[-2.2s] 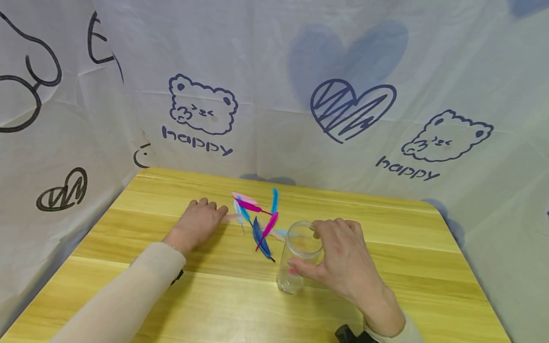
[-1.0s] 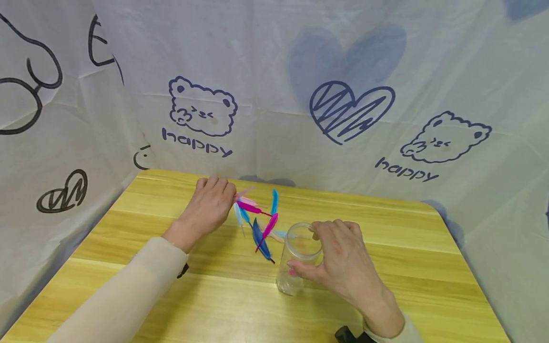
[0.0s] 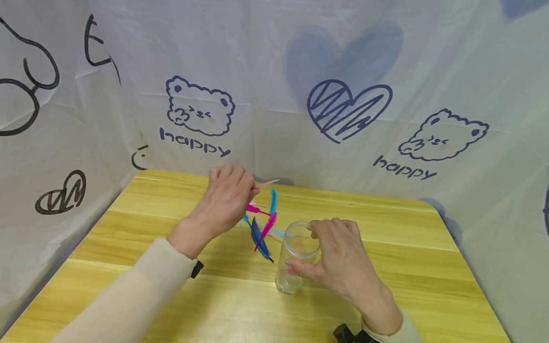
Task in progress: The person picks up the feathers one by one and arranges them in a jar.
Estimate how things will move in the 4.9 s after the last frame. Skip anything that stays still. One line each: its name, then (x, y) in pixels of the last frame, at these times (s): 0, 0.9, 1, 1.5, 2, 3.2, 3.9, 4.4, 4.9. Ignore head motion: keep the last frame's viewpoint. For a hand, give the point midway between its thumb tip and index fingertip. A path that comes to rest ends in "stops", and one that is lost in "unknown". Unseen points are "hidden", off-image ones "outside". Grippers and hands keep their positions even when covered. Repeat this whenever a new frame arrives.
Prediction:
pale pink feather: (266, 184) (297, 194) (300, 192) (319, 208) (318, 222) (307, 227) hidden hidden hidden
left hand: (252, 190) (283, 197) (287, 197) (306, 209) (302, 221) (293, 227) (290, 224) (257, 202) (233, 212)

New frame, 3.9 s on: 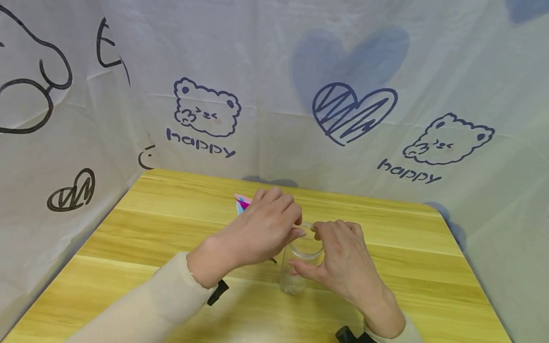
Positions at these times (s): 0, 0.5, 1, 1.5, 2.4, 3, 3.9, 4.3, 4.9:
pale blue feather: (239, 210) (239, 210) (239, 210) (241, 215) (236, 223) (241, 225) (239, 221) (238, 221) (235, 212)
left hand: (295, 225) (262, 203) (237, 213) (243, 233) (214, 231) (231, 220) (229, 221) (225, 217) (222, 213)

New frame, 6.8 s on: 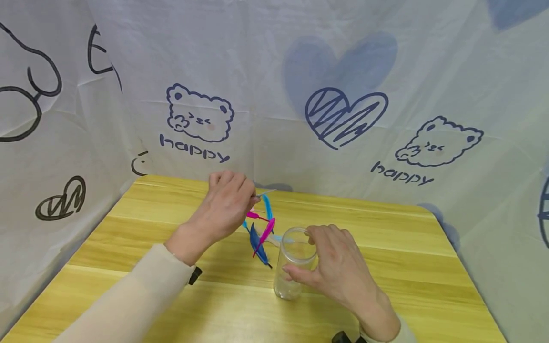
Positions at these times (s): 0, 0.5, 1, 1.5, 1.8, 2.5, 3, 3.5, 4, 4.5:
pale blue feather: (265, 193) (284, 199) (311, 217) (320, 225) (322, 229) (302, 230) hidden hidden hidden hidden
left hand: (251, 198) (271, 200) (298, 216) (303, 226) (304, 230) (291, 234) (290, 233) (285, 228) (244, 202) (242, 216)

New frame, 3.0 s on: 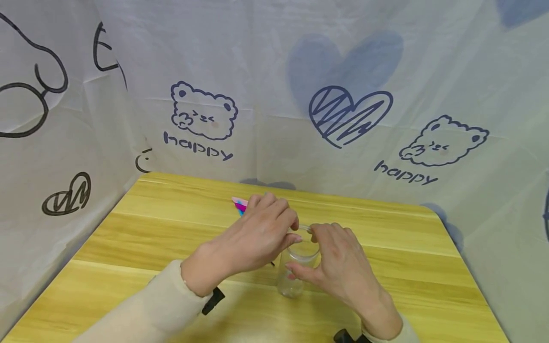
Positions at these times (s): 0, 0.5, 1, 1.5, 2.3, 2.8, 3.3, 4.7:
bright blue feather: (245, 217) (245, 217) (245, 217) (245, 217) (244, 215) (239, 219) (221, 222) (224, 237)
left hand: (293, 231) (288, 226) (247, 200) (245, 214) (256, 233) (242, 235) (214, 232) (214, 228)

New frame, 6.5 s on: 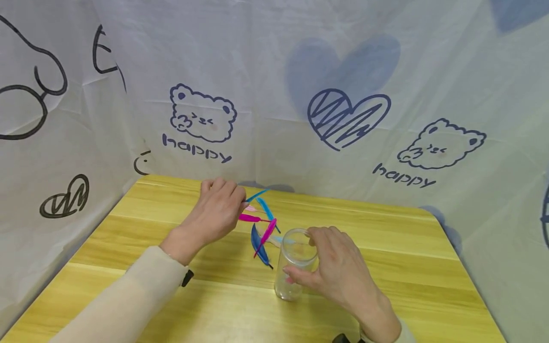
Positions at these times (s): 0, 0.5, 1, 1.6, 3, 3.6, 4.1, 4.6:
bright blue feather: (255, 196) (269, 192) (290, 194) (312, 206) (295, 244) (298, 259) stops
left hand: (242, 203) (254, 200) (274, 202) (295, 215) (292, 231) (291, 229) (256, 200) (239, 210)

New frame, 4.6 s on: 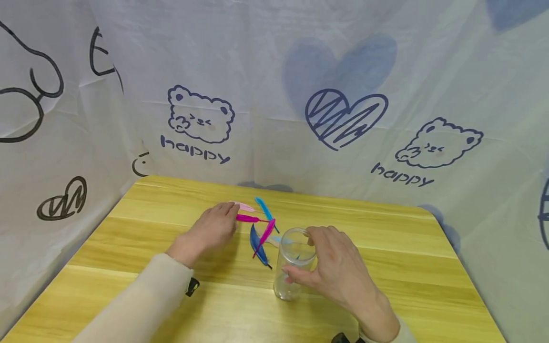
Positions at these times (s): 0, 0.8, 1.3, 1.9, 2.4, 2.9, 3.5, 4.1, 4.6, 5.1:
bright blue feather: (265, 210) (265, 210) (259, 212) (255, 208) (257, 214) (240, 228) (236, 228) (237, 228) (236, 225) (235, 212)
magenta feather: (248, 219) (249, 219) (228, 219) (218, 214) (211, 210) (223, 209) (226, 209) (226, 209) (226, 209) hidden
left hand: (238, 211) (249, 226) (223, 219) (226, 215) (235, 222) (214, 235) (220, 225) (222, 226) (219, 226) (224, 217)

